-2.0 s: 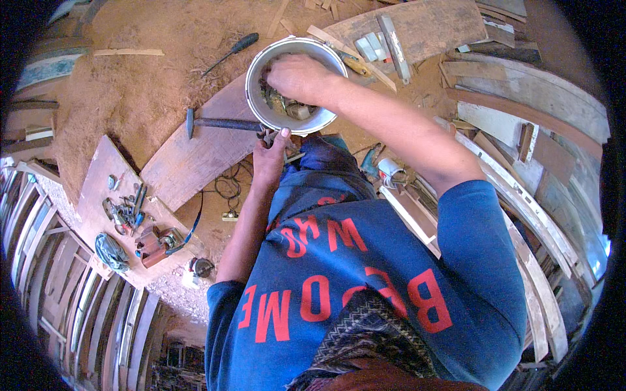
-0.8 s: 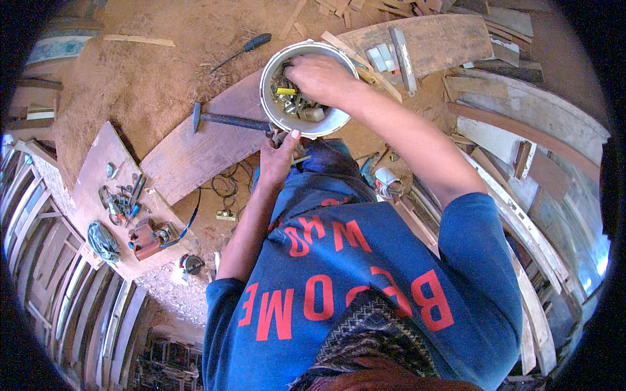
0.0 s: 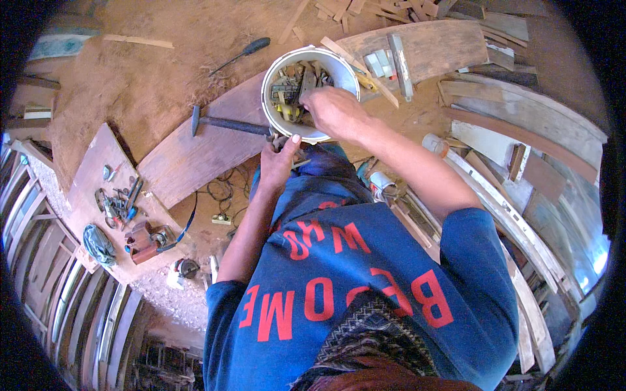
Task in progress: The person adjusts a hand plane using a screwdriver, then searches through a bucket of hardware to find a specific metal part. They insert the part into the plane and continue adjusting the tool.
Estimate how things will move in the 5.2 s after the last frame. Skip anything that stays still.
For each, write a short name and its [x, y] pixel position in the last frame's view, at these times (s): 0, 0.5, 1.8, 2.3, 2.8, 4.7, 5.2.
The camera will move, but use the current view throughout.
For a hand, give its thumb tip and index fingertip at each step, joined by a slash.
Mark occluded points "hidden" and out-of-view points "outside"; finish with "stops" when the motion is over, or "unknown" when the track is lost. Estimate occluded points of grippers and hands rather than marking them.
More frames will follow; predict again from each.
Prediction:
bunch of dark metal hardware pieces: [278, 142] [278, 141] [279, 143] [279, 143] [249, 158] hidden hidden
left hand: [297, 134]/[295, 139] [298, 137]/[295, 139] [301, 139]/[295, 140] [303, 143]/[295, 139] [273, 163]/[261, 156] unknown
right hand: [315, 107]/[313, 105] [311, 97]/[309, 95] [309, 118]/[313, 113] [315, 102]/[315, 96] [337, 124]/[334, 107] unknown

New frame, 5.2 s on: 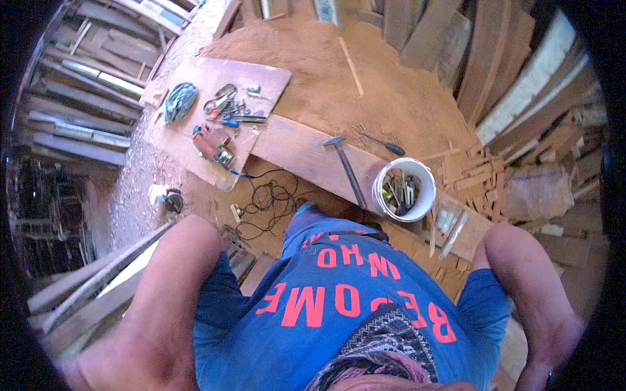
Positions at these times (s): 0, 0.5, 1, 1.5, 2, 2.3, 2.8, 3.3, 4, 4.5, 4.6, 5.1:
small metal part: hidden hidden hidden hidden [240, 138] [187, 127] [165, 133] [161, 135] [162, 137] stops

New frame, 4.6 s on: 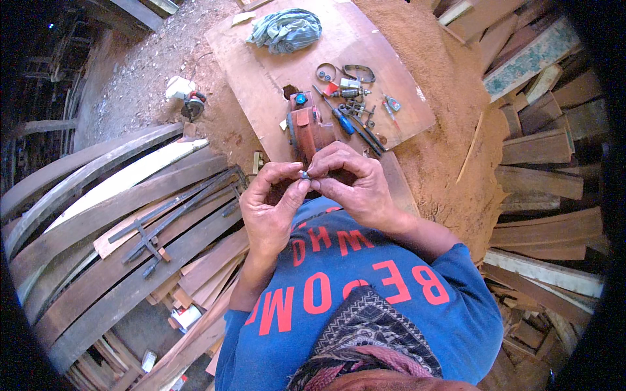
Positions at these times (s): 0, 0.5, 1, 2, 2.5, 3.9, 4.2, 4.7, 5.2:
red electric hand planer: [309, 130] [309, 130] [309, 130] [309, 130] [309, 130] [316, 143] [318, 138] [323, 135] [331, 136]
small metal part: [304, 175] [304, 178] [304, 180] [343, 143] hidden hidden hidden hidden hidden
left hand: [305, 185]/[297, 168] [298, 184]/[292, 169] [298, 186]/[292, 172] [288, 220]/[279, 209] [281, 251]/[279, 253] [276, 150]/[294, 154] [286, 148]/[298, 147] [300, 147]/[308, 148] [315, 146]/[319, 147]
right hand: [317, 185]/[314, 174] [317, 183]/[312, 162] [315, 191]/[315, 176] [347, 146]/[348, 141] [370, 171]/[377, 175] [324, 136]/[319, 145] [331, 135]/[330, 141] [341, 138]/[343, 149] [350, 143]/[348, 151]

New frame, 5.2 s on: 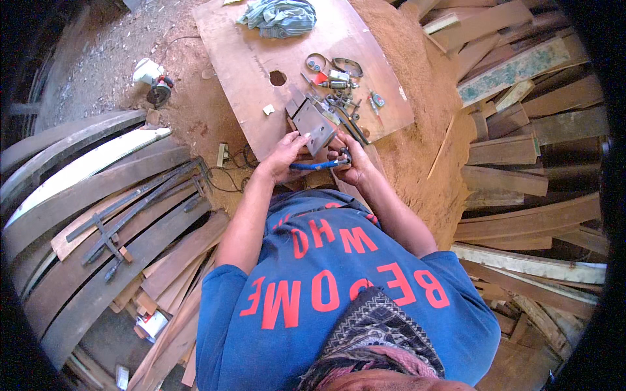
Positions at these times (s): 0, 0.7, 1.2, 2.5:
red electric hand planer: [316, 125] [311, 135] [297, 133] [248, 159]
left hand: [306, 132]/[306, 134] [295, 125]/[304, 138] [268, 138]/[274, 134] [279, 192]/[251, 155]
right hand: [340, 132]/[339, 139] [334, 141]/[327, 150] [348, 144]/[343, 168] [323, 216]/[341, 142]

